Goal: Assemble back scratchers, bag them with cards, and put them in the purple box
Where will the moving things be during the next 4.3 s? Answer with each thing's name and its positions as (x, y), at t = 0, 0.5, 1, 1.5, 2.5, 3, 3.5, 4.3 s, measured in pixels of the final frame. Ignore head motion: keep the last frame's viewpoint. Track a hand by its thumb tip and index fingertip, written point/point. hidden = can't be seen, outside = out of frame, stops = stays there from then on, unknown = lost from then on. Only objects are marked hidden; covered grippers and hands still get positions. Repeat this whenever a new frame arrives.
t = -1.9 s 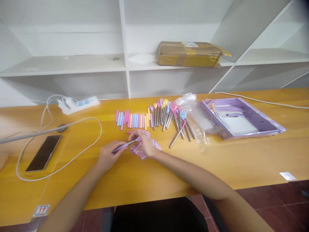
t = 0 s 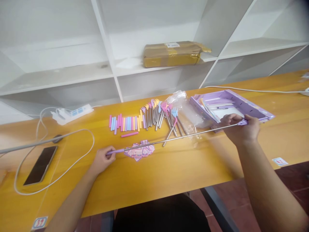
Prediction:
purple telescopic back scratcher: (178, 138) (144, 134) (119, 150) (121, 151) (148, 135) (184, 136) (166, 134) (127, 150)
left hand: (114, 153)/(114, 156) (112, 155)/(112, 156) (111, 157)/(111, 159) (110, 157)/(113, 157) (108, 154)/(105, 157) (116, 158)/(114, 160) (108, 156)/(106, 159) (118, 158)/(115, 163)
right hand: (246, 113)/(233, 119) (179, 102)/(173, 115) (133, 133)/(125, 145) (133, 137)/(128, 147) (190, 109)/(180, 122) unknown

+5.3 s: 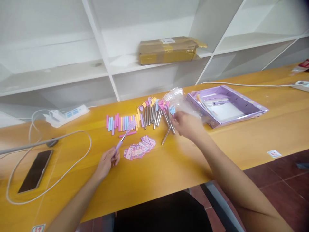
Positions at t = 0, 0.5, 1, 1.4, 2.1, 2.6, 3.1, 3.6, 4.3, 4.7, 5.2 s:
purple telescopic back scratcher: (123, 139) (121, 139) (134, 135) (135, 138) (143, 139) (137, 148) (138, 147) (139, 148) (127, 143) (125, 146) (121, 144)
clear plastic bag: hidden (188, 114) (136, 118) (124, 136) (87, 127) (83, 127) (88, 128) (97, 127) (91, 128) (98, 132) (100, 132)
left hand: (115, 149)/(114, 158) (118, 148)/(120, 145) (131, 144)/(138, 146) (138, 155)/(139, 158) (114, 139)/(115, 142) (113, 139)/(114, 144) (119, 141)/(120, 142) (122, 143)/(123, 145) (112, 139)/(113, 140) (119, 141)/(121, 144) (121, 141)/(123, 145)
right hand: (163, 123)/(166, 125) (193, 126)/(197, 131) (148, 135)/(152, 137) (139, 143)/(136, 140) (146, 140)/(146, 145) (139, 150)/(141, 154) (139, 149)/(142, 154) (138, 149)/(141, 154) (140, 149)/(143, 153) (137, 159)/(138, 159) (139, 156)/(139, 155)

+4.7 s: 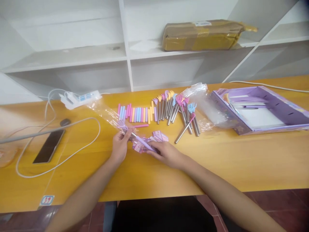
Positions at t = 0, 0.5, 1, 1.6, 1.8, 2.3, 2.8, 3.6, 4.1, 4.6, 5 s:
purple telescopic back scratcher: (136, 137) (131, 134) (130, 130) (131, 125) (130, 124) (132, 127) (134, 127) stops
clear plastic bag: (110, 117) (111, 118) (124, 122) (129, 123) (128, 123) (129, 125) (130, 124) (128, 122) (128, 122) (129, 124) (131, 124)
left hand: (131, 131)/(131, 134) (132, 131)/(133, 136) (143, 139)/(143, 143) (143, 140)/(142, 137) (142, 139)/(140, 137) (146, 141)/(144, 138) (149, 148)/(146, 143) (148, 147)/(148, 142) (146, 145)/(145, 140) stops
right hand: (147, 152)/(148, 152) (149, 150)/(149, 149) (148, 149)/(156, 149) (147, 157)/(150, 145) (150, 153)/(146, 153) (151, 151)/(147, 150) (150, 147)/(149, 143) (150, 144)/(152, 148) (151, 140)/(156, 146) (152, 140)/(155, 147) (151, 146)/(155, 153)

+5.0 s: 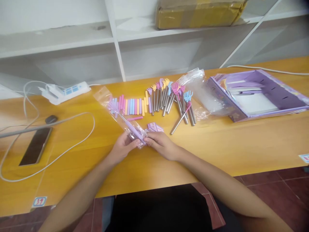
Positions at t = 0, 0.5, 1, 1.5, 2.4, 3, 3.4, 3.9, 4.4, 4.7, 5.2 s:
purple telescopic back scratcher: (127, 122) (129, 123) (130, 123) (138, 132) (146, 174) (145, 173) (145, 173) (146, 177) (146, 180) stops
clear plastic bag: (122, 117) (127, 119) (127, 121) (137, 130) (145, 167) (144, 166) (144, 167) (145, 171) stops
small pink printed card: hidden hidden hidden hidden hidden hidden (152, 134) (142, 140) (150, 127) (147, 131) (144, 141)
left hand: (140, 140)/(140, 132) (144, 144)/(143, 140) (140, 139)/(143, 137) (144, 147)/(147, 144) (138, 136)/(136, 131) (135, 132)/(134, 130) (135, 132)/(134, 130) (135, 134)/(138, 133) (140, 137)/(139, 133) (138, 134)/(138, 132) (133, 135)/(139, 133)
right hand: (144, 139)/(149, 146) (144, 141)/(145, 148) (148, 135)/(151, 146) (151, 129)/(147, 134) (144, 141)/(149, 150) (144, 142)/(148, 140) (154, 136)/(156, 137) (149, 142)/(149, 143) (154, 127)/(158, 126) (151, 133)/(150, 125) (146, 141)/(147, 142)

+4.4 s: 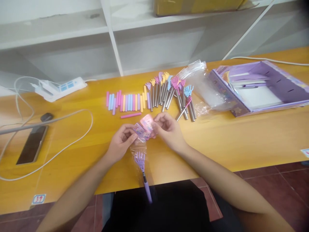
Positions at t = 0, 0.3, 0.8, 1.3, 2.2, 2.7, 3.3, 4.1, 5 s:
small pink printed card: (148, 124) (145, 129) (142, 138) (142, 130) (140, 131) (140, 133) (140, 133) (138, 139) (138, 144)
left hand: (137, 134)/(137, 130) (135, 131)/(135, 129) (131, 133)/(137, 131) (133, 133)/(134, 129) (131, 130)/(133, 127) (131, 130)/(134, 127) (131, 130)/(131, 126) stops
right hand: (152, 124)/(156, 123) (149, 130)/(148, 122) (144, 139)/(145, 139) (147, 132)/(142, 129) (147, 133)/(142, 126) (147, 134)/(142, 128) (148, 134)/(142, 129) (147, 138)/(138, 134) (145, 140)/(137, 139)

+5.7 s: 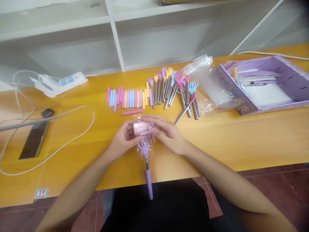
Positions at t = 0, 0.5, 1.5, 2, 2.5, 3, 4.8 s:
purple telescopic back scratcher: (148, 168) (146, 168) (145, 168) (144, 170) (145, 169) (145, 161) hidden
small pink printed card: (141, 129) (140, 128) (140, 127) (138, 129) (139, 129) (131, 121) hidden
left hand: (143, 137)/(139, 126) (141, 133)/(141, 129) (141, 132)/(141, 130) (139, 129)/(140, 132) (138, 129)/(139, 131) (124, 121)/(129, 122) (134, 129)/(140, 134)
right hand: (152, 130)/(141, 120) (152, 130)/(144, 133) (150, 137)/(144, 142) (150, 138)/(143, 143) (149, 131)/(149, 137) (143, 160)/(148, 159) unknown

